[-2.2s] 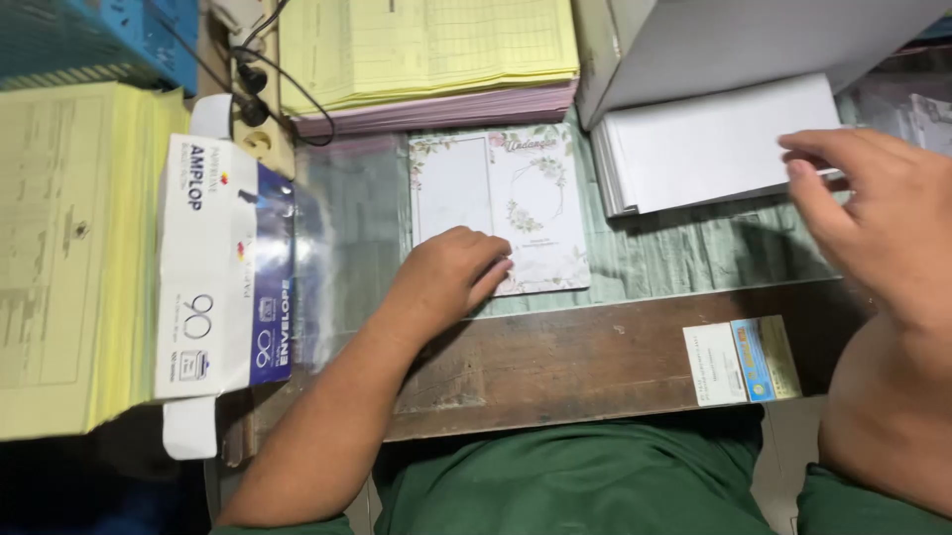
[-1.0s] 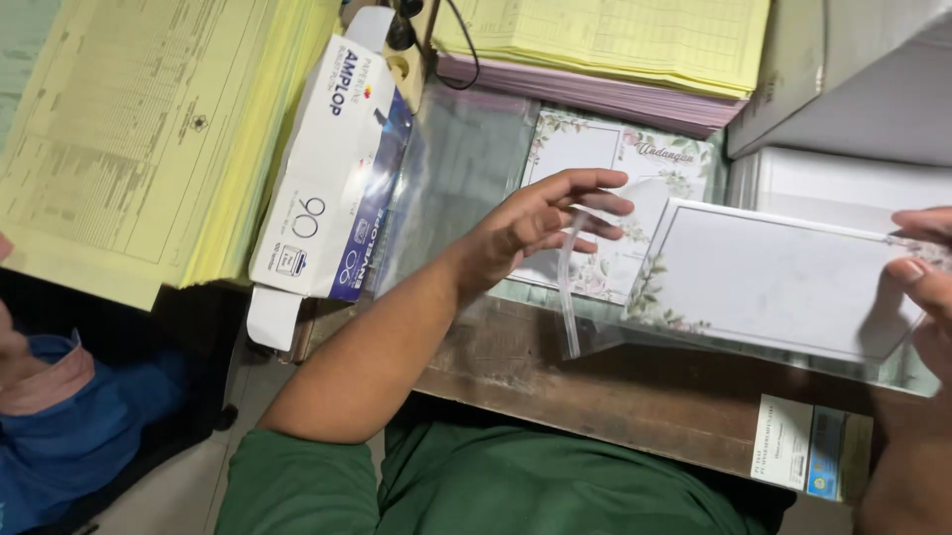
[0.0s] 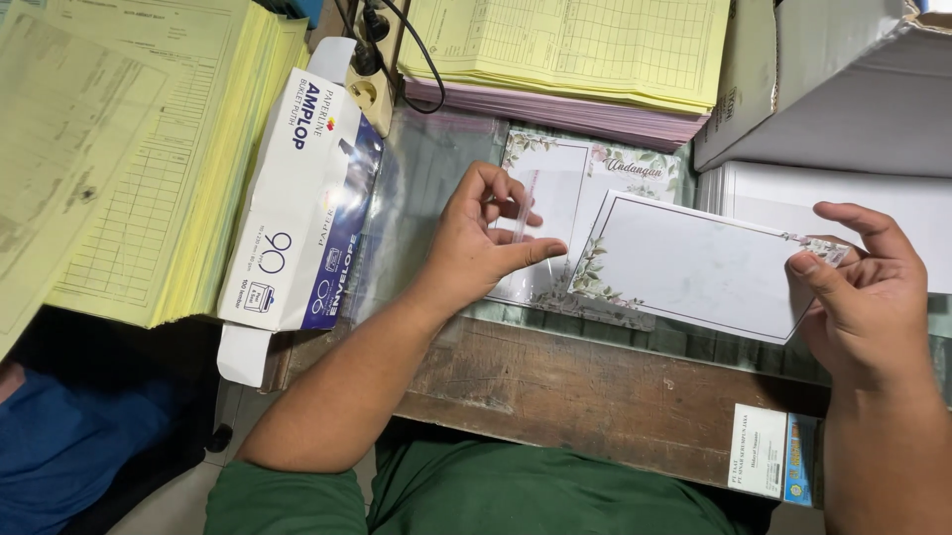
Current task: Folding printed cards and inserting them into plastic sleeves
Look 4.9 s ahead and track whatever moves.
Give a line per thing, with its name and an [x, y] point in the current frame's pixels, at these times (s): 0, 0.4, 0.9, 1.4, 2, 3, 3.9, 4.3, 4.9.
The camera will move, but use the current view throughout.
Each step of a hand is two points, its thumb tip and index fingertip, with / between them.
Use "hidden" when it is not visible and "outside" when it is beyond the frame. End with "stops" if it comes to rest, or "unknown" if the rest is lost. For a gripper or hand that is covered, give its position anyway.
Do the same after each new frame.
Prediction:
floral invitation card: [696, 267] [700, 262] [669, 259] [475, 107] [412, 95] [454, 117] [490, 130] [536, 185] [599, 258]
clear plastic sleeve: [669, 260] [668, 257] [647, 255] [829, 141] [429, 301] [437, 256] [441, 275] [436, 230] [436, 230]
left hand: [560, 249]/[504, 205] [553, 236]/[556, 235] [561, 244]/[554, 246] [376, 189]/[352, 135] [317, 195]/[271, 149] [275, 228]/[208, 187] [346, 230]/[273, 168] [417, 205]/[427, 202] [584, 362]/[553, 199]
right hand: [795, 257]/[821, 213] [795, 257]/[827, 214] [793, 260]/[823, 220] [878, 256]/[911, 242] [476, 306]/[471, 308] [386, 313]/[402, 314] [417, 332]/[426, 295] [563, 340]/[543, 317] [604, 367]/[643, 243]

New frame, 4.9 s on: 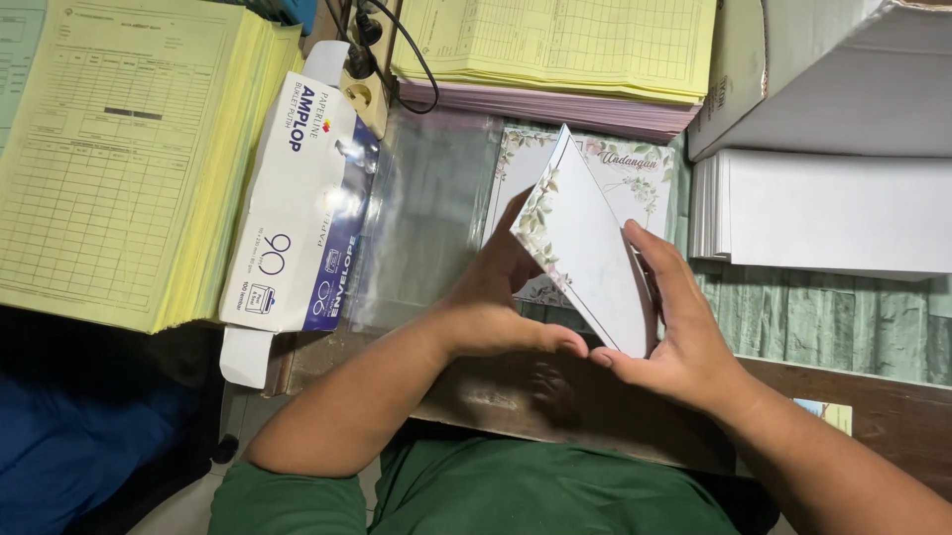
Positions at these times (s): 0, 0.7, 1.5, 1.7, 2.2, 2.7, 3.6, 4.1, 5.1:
floral invitation card: [588, 245] [636, 191] [581, 207] [582, 205] [560, 233] [585, 221] [585, 217] [580, 221] [571, 226]
left hand: [575, 347]/[540, 188] [552, 225]/[485, 127] [509, 220]/[547, 156] [478, 195]/[564, 169] [512, 198]/[519, 192] [513, 195]/[478, 141] [545, 235]/[544, 182] [555, 282]/[573, 250] [544, 315]/[568, 248]
right hand: [597, 354]/[631, 229] [742, 293]/[679, 224] [593, 358]/[588, 284] [603, 359]/[590, 286] [597, 324]/[580, 314] [614, 306]/[597, 292] [606, 318]/[580, 287] [607, 326]/[579, 295] [592, 172]/[581, 136]

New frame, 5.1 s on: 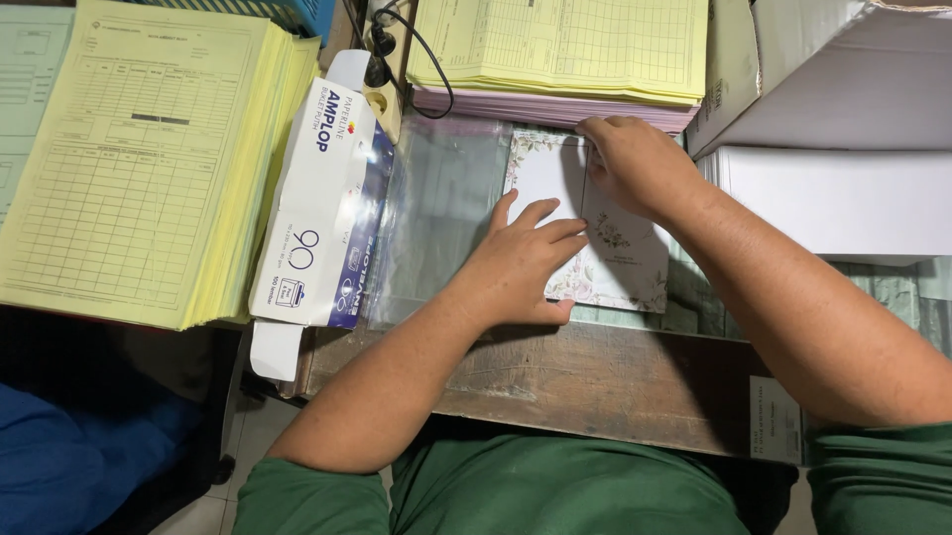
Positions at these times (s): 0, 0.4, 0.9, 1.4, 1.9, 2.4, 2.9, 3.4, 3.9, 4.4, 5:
floral invitation card: [586, 220] [586, 220] [586, 220] [586, 220] [586, 220] [619, 230] [615, 191] [625, 186] [623, 190] [514, 146] [464, 114]
left hand: [563, 307]/[583, 243] [566, 304]/[585, 254] [565, 308]/[584, 257] [567, 309]/[581, 260] [566, 310]/[583, 260] [575, 229]/[506, 137] [545, 205]/[543, 197] [552, 222]/[545, 190] [551, 202]/[557, 185] [476, 164]/[428, 108] [432, 144]/[377, 98]
right hand: [601, 172]/[589, 138] [596, 175]/[589, 135] [595, 177]/[588, 133] [594, 181]/[594, 144] [598, 182]/[595, 134] [666, 194]/[653, 171] [752, 182]/[781, 131] [669, 236]/[704, 178] [663, 239]/[684, 189] [647, 170]/[630, 139] [568, 211]/[595, 133]

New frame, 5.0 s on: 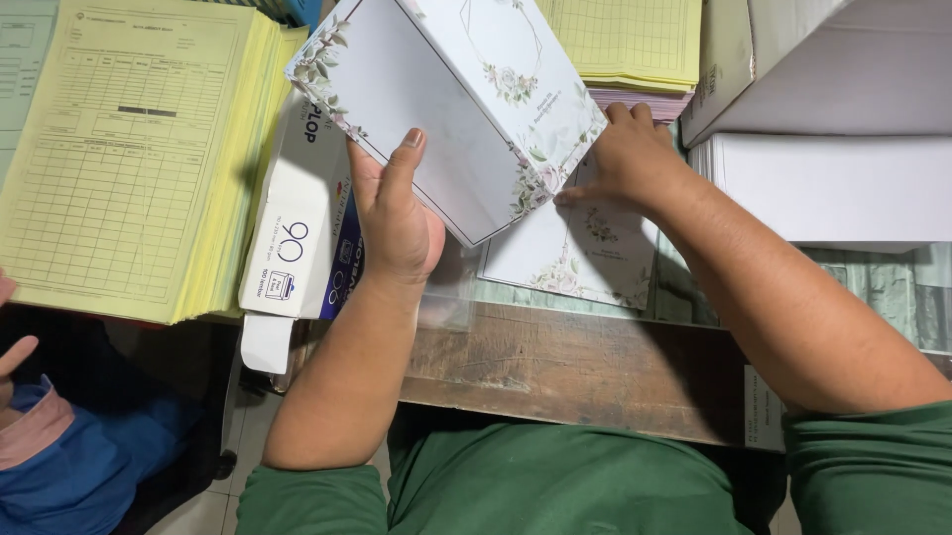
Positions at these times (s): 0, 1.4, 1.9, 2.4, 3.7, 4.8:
floral invitation card: [454, 104] [555, 168] hidden hidden hidden hidden
stack of floral invitation cards: [573, 238] [661, 270] [601, 236] [586, 229] [635, 172] [634, 164]
left hand: [421, 134]/[364, 88] [513, 188]/[509, 137] [543, 222]/[562, 181] [536, 209]/[527, 164] [554, 217]/[549, 172] [526, 205]/[523, 162]
right hand: [563, 202]/[590, 123] [738, 188]/[697, 148] [649, 162]/[637, 118] [648, 168]/[655, 166] [667, 223]/[697, 167] [659, 232]/[712, 162]

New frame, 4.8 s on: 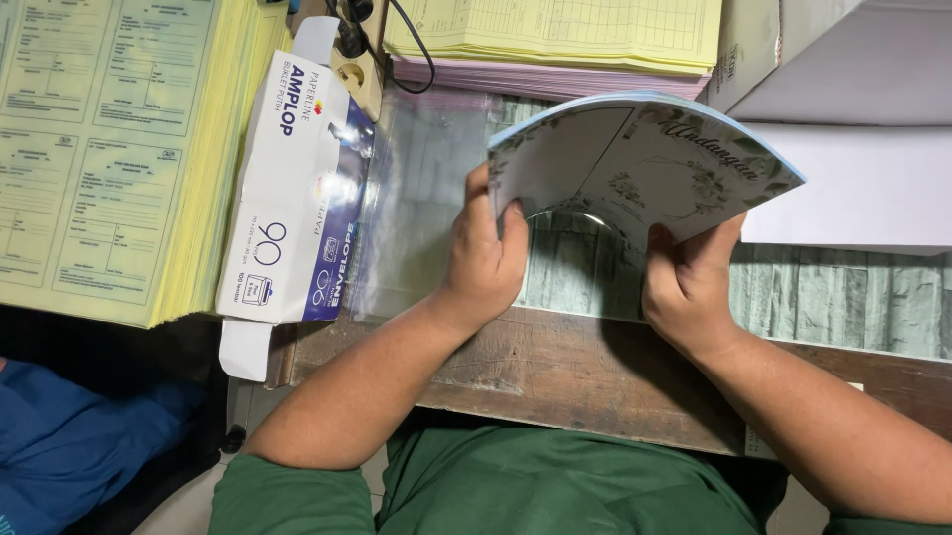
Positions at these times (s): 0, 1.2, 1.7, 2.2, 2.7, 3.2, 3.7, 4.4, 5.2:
stack of floral invitation cards: [632, 163] [582, 204] [580, 197] stops
floral invitation card: hidden hidden hidden hidden hidden outside outside [716, 250] [696, 243]
clear plastic sleeve: hidden hidden hidden hidden hidden outside outside [683, 246] [660, 238]
left hand: [514, 206]/[510, 161] [512, 216]/[491, 165] [511, 208]/[505, 180] [511, 213]/[510, 180] [545, 226]/[534, 195] [571, 248]/[580, 237] [572, 252]/[586, 243] [527, 193]/[541, 166] [549, 226]/[513, 164]
right hand: [659, 235]/[719, 164] [651, 240]/[667, 168] [638, 234]/[637, 210] [641, 240]/[642, 210] [648, 251]/[651, 204] outside outside [791, 237]/[754, 167] [759, 220]/[730, 166]

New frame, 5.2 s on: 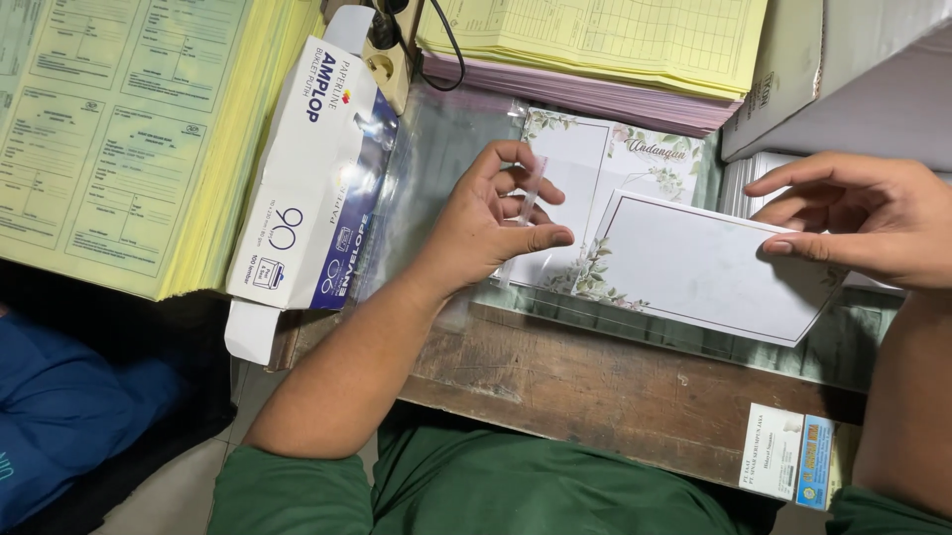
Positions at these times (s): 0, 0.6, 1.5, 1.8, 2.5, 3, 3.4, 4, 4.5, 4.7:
floral invitation card: [711, 267] [691, 254] [502, 84] [416, 84] [481, 103] [789, 224] [804, 215] [775, 214] [711, 209] [697, 220]
clear plastic sleeve: [677, 260] [665, 247] [787, 142] [640, 163] [476, 261] [426, 219] [441, 228] [447, 208] [453, 216] [453, 216]
left hand: [566, 237]/[537, 171] [564, 219]/[568, 210] [369, 156]/[358, 111] [324, 186]/[312, 152] [352, 204]/[318, 166] [577, 368]/[595, 301] [502, 338]/[525, 329] [406, 319]/[421, 300] [495, 317]/[520, 281] [645, 359]/[642, 236]
right hand: [779, 251]/[754, 194] [758, 242]/[733, 191] [844, 178]/[862, 121] [724, 222]/[706, 174] [463, 302]/[454, 246] [792, 253]/[807, 194] [799, 257]/[814, 195] [779, 260]/[797, 198] [722, 271]/[730, 269] [691, 275]/[688, 263]

